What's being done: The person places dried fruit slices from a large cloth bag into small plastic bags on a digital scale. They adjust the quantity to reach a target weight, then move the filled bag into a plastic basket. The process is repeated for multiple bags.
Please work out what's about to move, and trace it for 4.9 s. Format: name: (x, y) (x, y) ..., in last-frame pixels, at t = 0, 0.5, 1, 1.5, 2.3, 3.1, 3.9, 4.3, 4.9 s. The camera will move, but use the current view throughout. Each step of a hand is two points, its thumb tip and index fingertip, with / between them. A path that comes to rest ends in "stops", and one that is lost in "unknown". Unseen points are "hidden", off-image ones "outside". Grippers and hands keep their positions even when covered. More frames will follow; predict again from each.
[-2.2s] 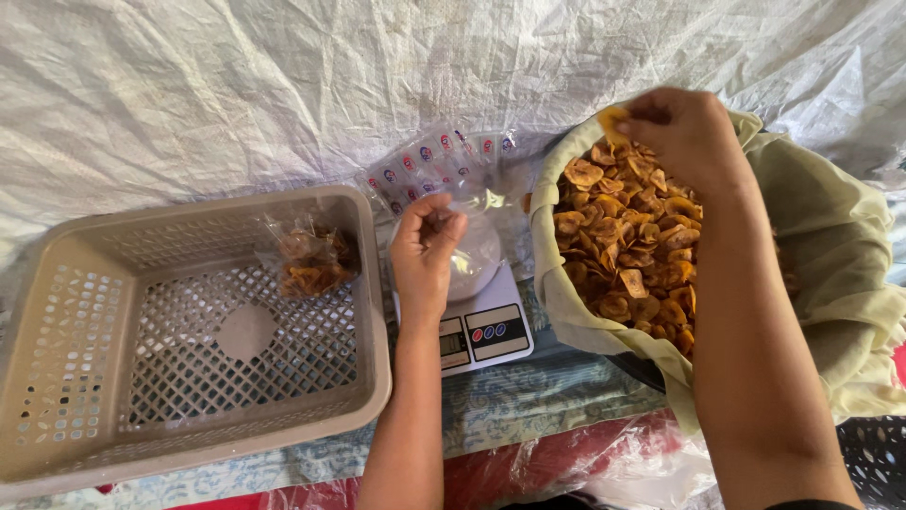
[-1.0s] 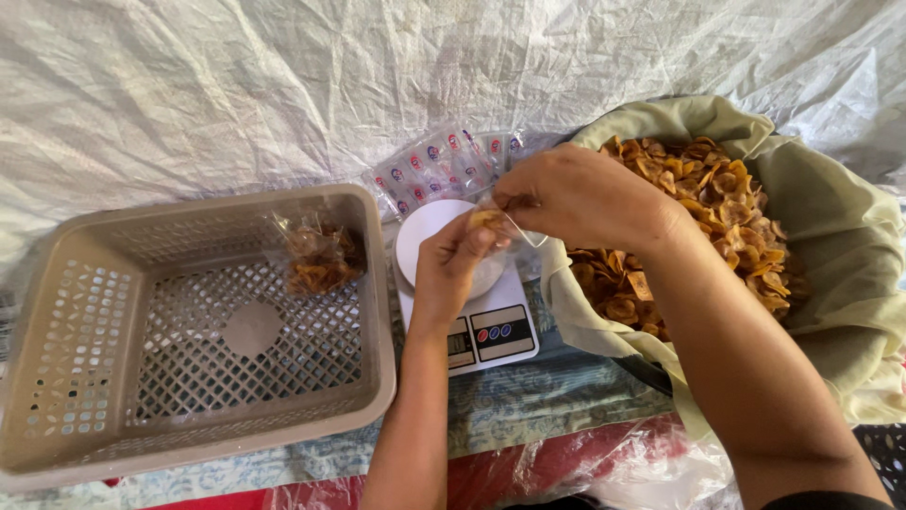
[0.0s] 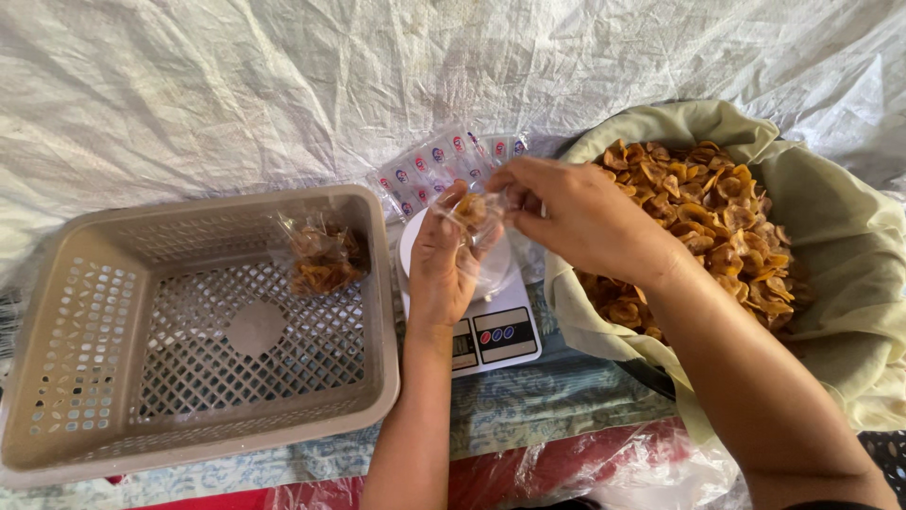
small clear plastic bag: (477, 238) (485, 240) (490, 240) (501, 230) (491, 213) (486, 215) (492, 206) (486, 214) (493, 219)
dried fruit slice: (469, 210) (481, 213) (488, 209) (508, 252) hidden (476, 238) hidden hidden hidden
dried fruit slice: hidden hidden hidden hidden hidden hidden (528, 156) (520, 171) (503, 172)
left hand: (448, 221)/(460, 187) (448, 224)/(471, 185) (469, 226)/(480, 189) (466, 221)/(471, 182) (471, 215)/(492, 209) (456, 213)/(489, 209) (496, 227)/(498, 218) (489, 226)/(484, 220) (496, 230)/(479, 218)
right hand: (510, 216)/(491, 182) (517, 233)/(510, 226) (513, 215)/(517, 196) (535, 185)/(527, 175) (644, 134)/(644, 132) (644, 186)/(644, 148) (548, 170)/(528, 131) (527, 183)/(514, 166) (511, 184)/(514, 169)

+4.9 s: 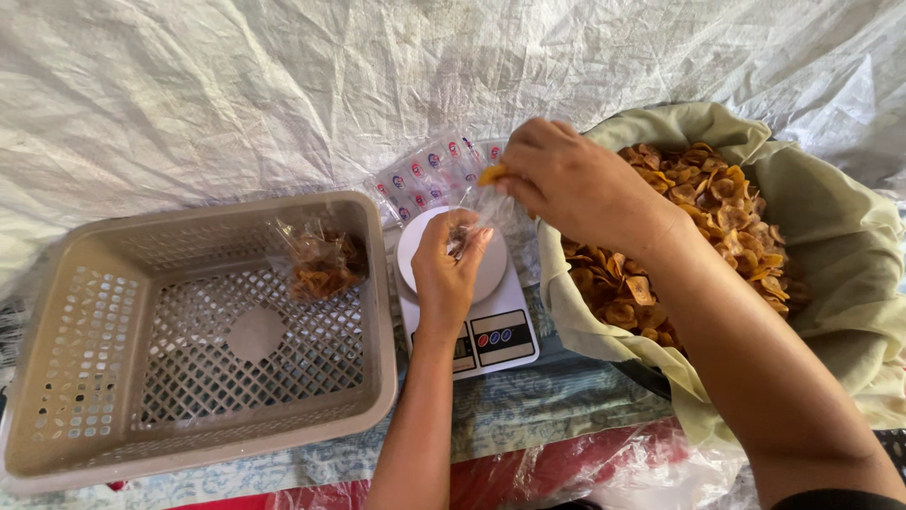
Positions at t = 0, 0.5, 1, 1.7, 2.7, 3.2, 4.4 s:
small clear plastic bag: (484, 221) (488, 228) (500, 238) (494, 238) (488, 234) (482, 229) (480, 229)
dried fruit slice: (493, 174) (505, 204) (501, 200) (506, 217) hidden hidden hidden
left hand: (488, 232)/(472, 220) (501, 241)/(491, 216) (484, 237)/(496, 213) (481, 232)/(477, 216) (459, 221)/(471, 195) (451, 218)/(463, 194) (448, 219)/(465, 199)
right hand: (500, 186)/(503, 171) (507, 217)/(506, 202) (513, 206)/(519, 202) (510, 221)/(521, 223) (573, 149)/(561, 132) (646, 185)/(642, 156) (606, 171)/(617, 168)

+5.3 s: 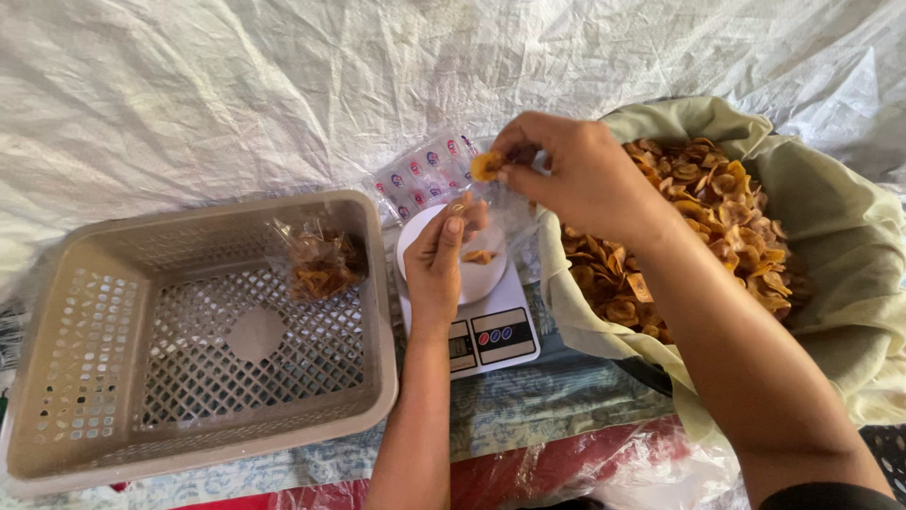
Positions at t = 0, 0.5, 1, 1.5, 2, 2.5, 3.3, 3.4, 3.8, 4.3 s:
dried fruit slice: (487, 167) (484, 213) hidden hidden hidden hidden hidden hidden hidden hidden
left hand: (455, 220)/(464, 197) (454, 221)/(465, 197) (420, 216)/(442, 195) stops
right hand: (508, 175)/(501, 154) (500, 214)/(496, 204) (557, 131)/(547, 115) (622, 166)/(645, 154) (635, 151)/(645, 150) (626, 159)/(631, 163) (645, 178)/(642, 173) (638, 196)/(642, 193) (636, 194)/(640, 184) (622, 222)/(634, 205)

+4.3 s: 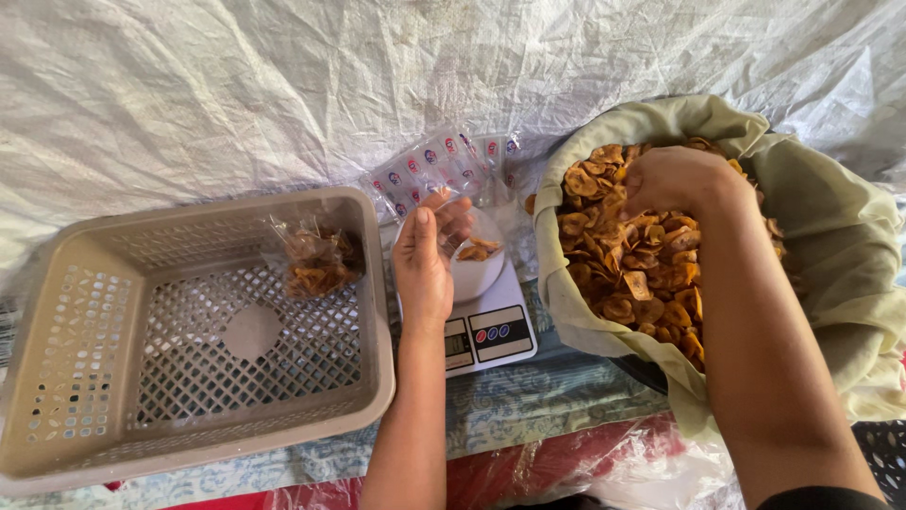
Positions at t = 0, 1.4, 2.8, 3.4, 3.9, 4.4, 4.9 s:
left hand: (424, 212)/(445, 198) (406, 218)/(430, 193) (435, 219)/(457, 196) stops
right hand: (621, 221)/(633, 204) (508, 158)/(494, 149) (503, 198)/(486, 188) (585, 215)/(581, 210) (618, 161)/(622, 157) (623, 179)/(626, 180) (588, 140)/(578, 120)

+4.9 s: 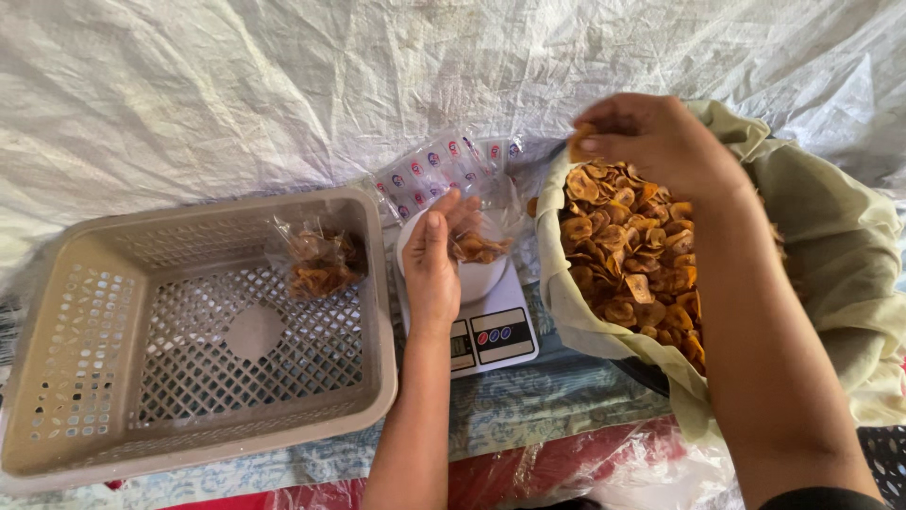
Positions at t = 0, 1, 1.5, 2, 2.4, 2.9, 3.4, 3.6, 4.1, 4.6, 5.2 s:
dried fruit slice: (582, 143) (460, 230) hidden hidden hidden hidden hidden hidden hidden hidden hidden
left hand: (434, 216)/(457, 194) (402, 217)/(425, 189) (408, 217)/(432, 197) (410, 214)/(434, 195) (409, 215)/(433, 196) (415, 213)/(436, 196) (412, 214)/(435, 198) (411, 212)/(434, 197) (443, 220)/(460, 196) (429, 218)/(451, 195) (401, 216)/(424, 194)
right hand: (588, 142)/(579, 121) (554, 123)/(543, 93) (630, 198)/(629, 189) (633, 201)/(618, 197) (629, 198)/(627, 190) (614, 187)/(618, 174) (615, 198)/(605, 186) (623, 195)/(622, 187) (507, 179)/(498, 167) (474, 206)/(455, 197) (632, 113)/(630, 104)

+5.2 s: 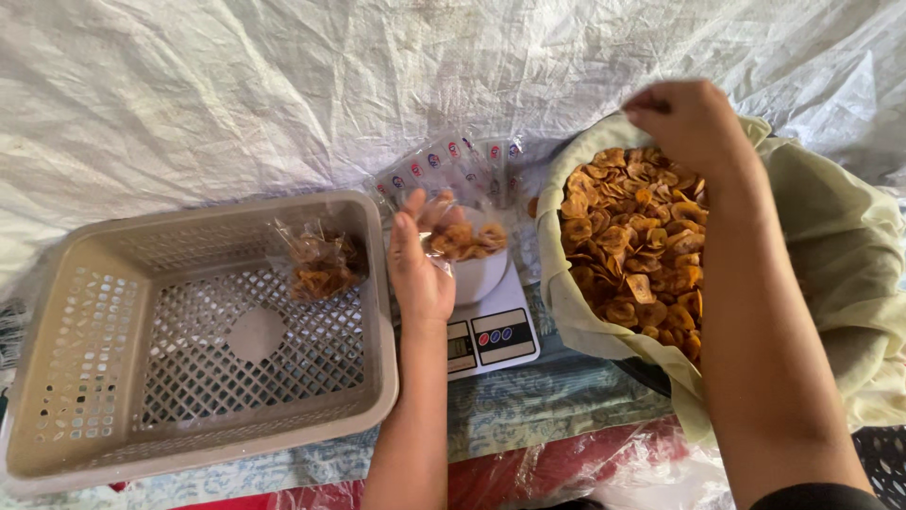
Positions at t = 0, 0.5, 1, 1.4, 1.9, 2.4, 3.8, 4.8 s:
small clear plastic bag: (466, 222) (465, 223) (466, 223) (464, 224) (465, 221) (478, 225) (460, 182) (457, 188)
left hand: (399, 219)/(421, 196) (404, 220)/(427, 200) (412, 218)/(436, 198) (412, 216)/(436, 198) (413, 214)/(438, 197) (433, 219)/(454, 195) (426, 204)/(462, 190) (376, 223)/(430, 197)
right hand: (629, 113)/(626, 105) (635, 173)/(630, 174) (619, 150)/(623, 140) (634, 186)/(637, 180) (614, 145)/(612, 144) (479, 206)/(475, 199) (493, 148)/(480, 138) (474, 157)/(466, 127)

